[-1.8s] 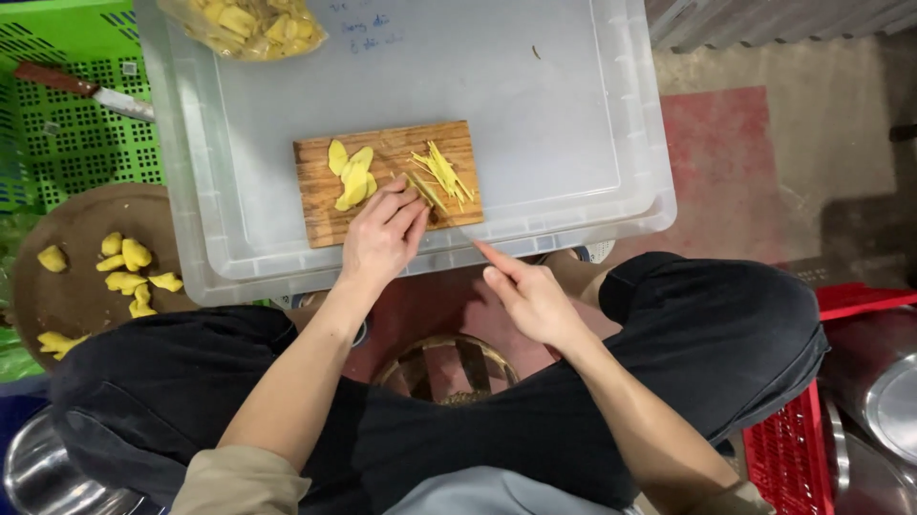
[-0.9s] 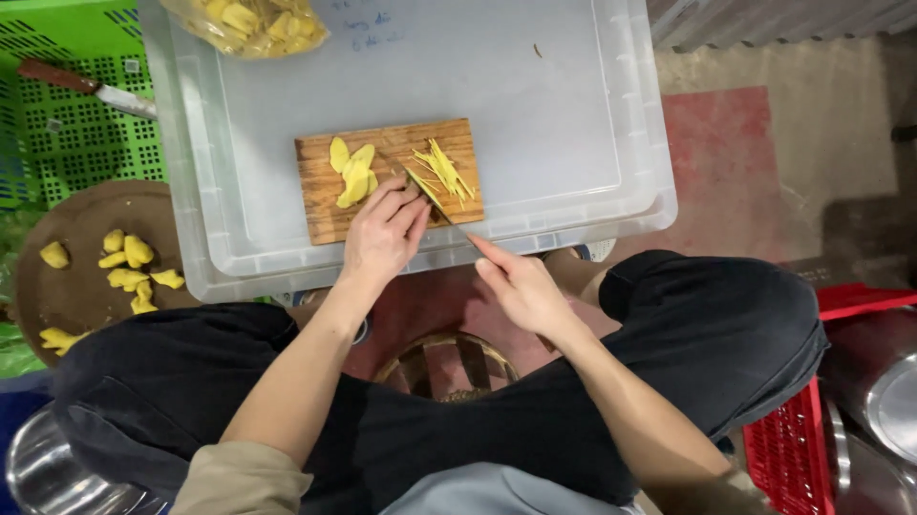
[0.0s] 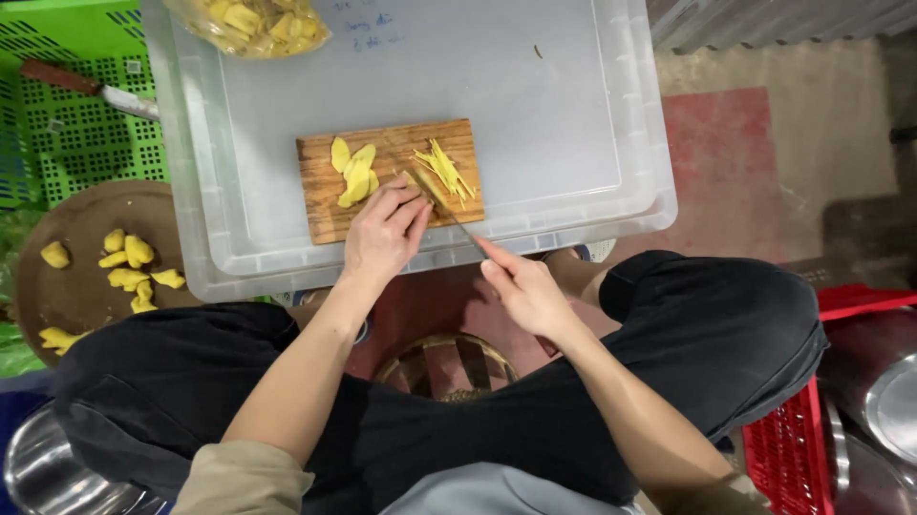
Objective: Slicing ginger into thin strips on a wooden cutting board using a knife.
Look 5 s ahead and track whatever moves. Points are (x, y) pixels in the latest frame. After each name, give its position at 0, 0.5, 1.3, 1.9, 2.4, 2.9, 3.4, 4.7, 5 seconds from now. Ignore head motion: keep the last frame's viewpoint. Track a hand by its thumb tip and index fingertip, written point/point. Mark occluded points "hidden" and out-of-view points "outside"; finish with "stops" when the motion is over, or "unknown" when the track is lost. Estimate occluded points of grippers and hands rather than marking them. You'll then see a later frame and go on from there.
right hand: (487, 261)/(475, 237) (484, 273)/(472, 244) (489, 276)/(475, 249) (487, 263)/(476, 240) (476, 257)/(463, 232) (489, 261)/(478, 238) (464, 254)/(451, 229) (483, 267)/(469, 241) (488, 268)/(476, 248)

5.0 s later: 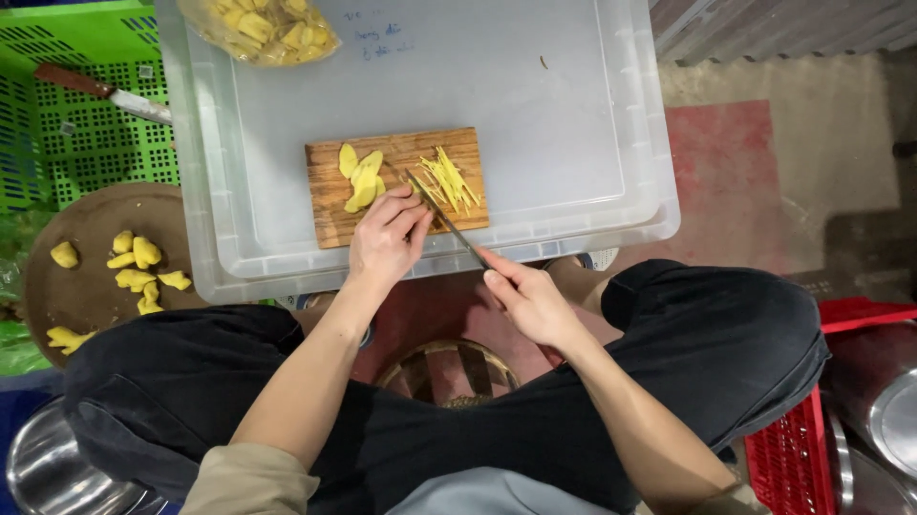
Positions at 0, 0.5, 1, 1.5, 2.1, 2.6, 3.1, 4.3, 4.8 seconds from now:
kitchen knife with reddish-brown handle: (464, 242) (446, 222) (459, 231) (460, 236) (461, 235) (460, 239) (459, 238) stops
right hand: (491, 274)/(480, 255) (467, 261)/(456, 238) (485, 272)/(472, 247) (486, 272)/(474, 249) (485, 272)/(476, 250) (489, 273)/(476, 252) (485, 277)/(475, 253) (486, 276)/(475, 255) (479, 273)/(466, 249)

